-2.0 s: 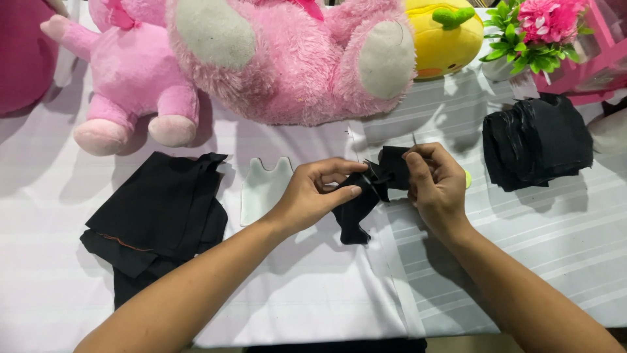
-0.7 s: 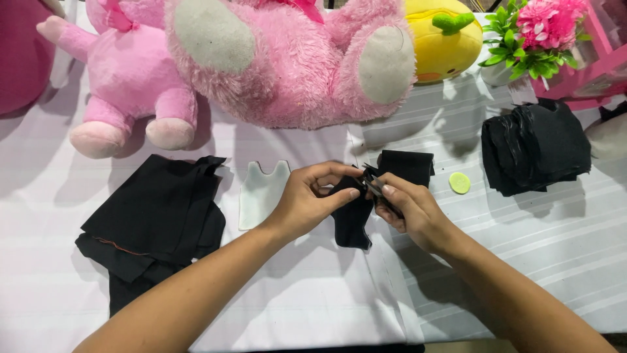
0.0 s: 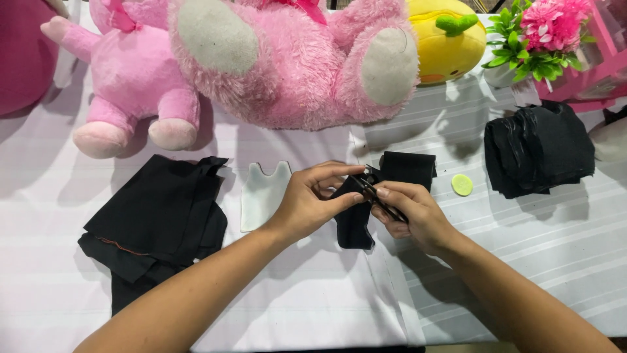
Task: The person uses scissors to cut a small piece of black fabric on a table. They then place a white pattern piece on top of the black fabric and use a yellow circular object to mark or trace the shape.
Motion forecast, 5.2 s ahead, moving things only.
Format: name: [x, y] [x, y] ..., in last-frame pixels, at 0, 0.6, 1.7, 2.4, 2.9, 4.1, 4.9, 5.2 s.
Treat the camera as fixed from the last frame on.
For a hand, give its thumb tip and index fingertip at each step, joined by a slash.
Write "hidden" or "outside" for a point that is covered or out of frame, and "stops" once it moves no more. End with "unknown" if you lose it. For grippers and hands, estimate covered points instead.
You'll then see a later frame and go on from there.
black thread snips: [380, 200] [375, 190] [373, 186] [373, 181] [384, 178] [392, 184] [410, 238] [410, 238]
black vest-shaped fabric cutout: [353, 216] [353, 219] [353, 221] [353, 222] [353, 219] [354, 250] [382, 248] [382, 248]
black fabric piece with long strip: [408, 168] [408, 168] [408, 168] [408, 168] [408, 168] [408, 168] [413, 180] [478, 264]
small curved black fabric scrap: [373, 175] [375, 174] [375, 175] [374, 174] [376, 189] [410, 272] stops
left hand: [361, 196]/[364, 165] [361, 200]/[364, 168] [362, 202]/[364, 167] [364, 206]/[367, 169] [362, 199]/[363, 163] [314, 237]/[316, 219] [384, 187]/[385, 180] [479, 259]/[475, 248]
right hand: [379, 192]/[361, 200] [378, 191]/[367, 205] [377, 190]/[368, 203] [376, 191]/[367, 203] [387, 183]/[382, 188] [388, 191]/[393, 184] [502, 261]/[521, 231] [466, 264]/[469, 245]

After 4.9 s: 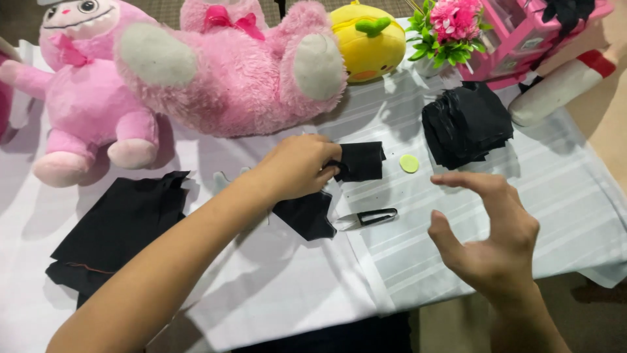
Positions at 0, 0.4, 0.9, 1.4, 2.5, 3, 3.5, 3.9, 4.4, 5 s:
black fabric piece with long strip: [360, 162] [417, 221] [474, 87] [481, 79] [314, 205] [307, 208] [300, 208] stops
white vest pattern piece: [225, 182] [225, 182] [225, 182] [225, 182] [225, 182] [225, 182] [242, 208] [235, 212] [250, 209] [226, 240]
left hand: [336, 173]/[336, 166] [413, 213]/[408, 205] unknown
right hand: [433, 212]/[440, 182] [413, 226]/[412, 209] [520, 49]/[530, 40] [551, 24]/[513, 35] [400, 180]/[389, 178] [399, 160]/[395, 140] [348, 184]/[345, 174] [345, 177]/[338, 172] [340, 177]/[334, 174] [321, 189]/[308, 172]

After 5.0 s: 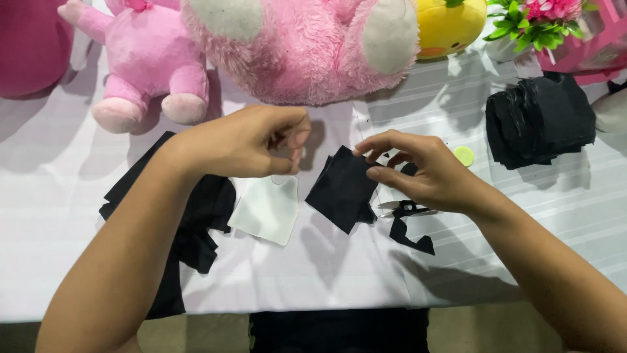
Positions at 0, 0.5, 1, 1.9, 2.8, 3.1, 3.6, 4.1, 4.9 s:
black vest-shaped fabric cutout: [366, 214] [366, 214] [366, 214] [366, 214] [366, 214] [366, 214] [366, 214] [366, 214] [422, 149]
black fabric piece with long strip: [343, 188] [343, 188] [343, 188] [343, 188] [350, 189] [363, 189] [415, 165] [347, 174] [367, 232]
white vest pattern piece: [267, 209] [256, 198] [343, 201] [349, 185] [452, 238] [476, 240] [558, 217] [482, 219] [496, 233]
left hand: [291, 168]/[292, 154] [284, 228]/[291, 193] [308, 192]/[319, 185] [310, 200]/[305, 194] [345, 169]/[344, 156] [348, 187]/[352, 174] [397, 138]/[387, 146] [338, 139]/[343, 145] [380, 183]/[390, 187]
right hand: [369, 170]/[358, 151] [367, 173]/[357, 160] [366, 184]/[348, 165] [365, 166]/[361, 143] [425, 188]/[420, 172] [441, 186]/[435, 180] [541, 138]/[545, 137] [449, 156]/[448, 148] [448, 177]/[429, 131]

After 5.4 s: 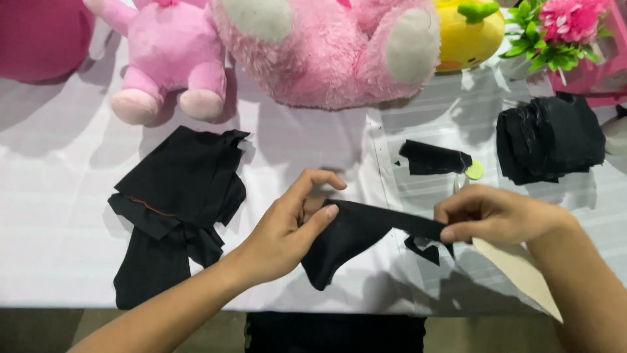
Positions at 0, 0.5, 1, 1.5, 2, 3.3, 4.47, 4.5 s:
black fabric piece with long strip: [348, 233] [327, 205] [322, 183] stops
white vest pattern piece: [519, 275] [426, 201] [399, 225] [327, 202] [322, 209] [321, 213] [321, 220] [321, 221]
left hand: [333, 211]/[342, 197] [304, 214]/[312, 185] [367, 240]/[381, 205] [303, 223]/[300, 208] [292, 248]/[294, 214] [302, 251]/[297, 178] [301, 258]/[299, 183] [300, 258]/[299, 183]
right hand: [440, 236]/[455, 243] [392, 150]/[394, 152] [428, 118]/[367, 154] [354, 197]/[347, 179] [351, 204]/[348, 183] [337, 245]/[336, 209] [336, 254]/[334, 212] [337, 251]/[334, 212]

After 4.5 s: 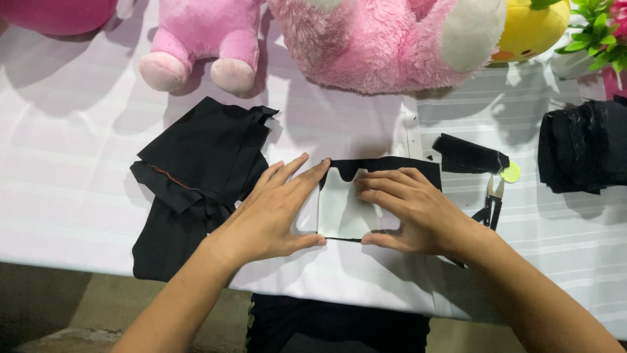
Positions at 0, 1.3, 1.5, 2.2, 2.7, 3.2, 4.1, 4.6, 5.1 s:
left hand: [322, 243]/[328, 165] [322, 227]/[327, 180] [321, 227]/[328, 179] [320, 228]/[327, 174] [323, 232]/[331, 194] [333, 236]/[319, 157] [338, 228]/[350, 201] [343, 227]/[357, 220] [348, 225]/[370, 210]
right hand: [359, 240]/[359, 200] [369, 225]/[361, 185] [366, 229]/[358, 187] [366, 227]/[361, 178] [367, 227]/[362, 179] [368, 226]/[361, 178] [369, 229]/[362, 180] [442, 169]/[454, 150] [508, 183]/[512, 167]

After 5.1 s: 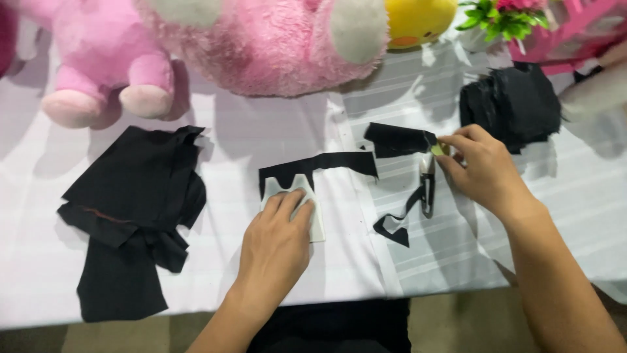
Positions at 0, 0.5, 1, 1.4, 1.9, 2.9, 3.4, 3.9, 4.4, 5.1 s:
yellow round chalk: [440, 150] [440, 148] [458, 159] [328, 172] [307, 168] [313, 181] [316, 165] [310, 175] [303, 167] hidden
right hand: [438, 160]/[440, 144] [439, 160]/[451, 150] [462, 167]/[468, 170] [329, 177]/[332, 164] [306, 172]/[314, 170] [314, 183]/[318, 182] [317, 171]/[319, 164] [311, 178]/[313, 172] [301, 169]/[295, 164] [300, 171]/[289, 173]

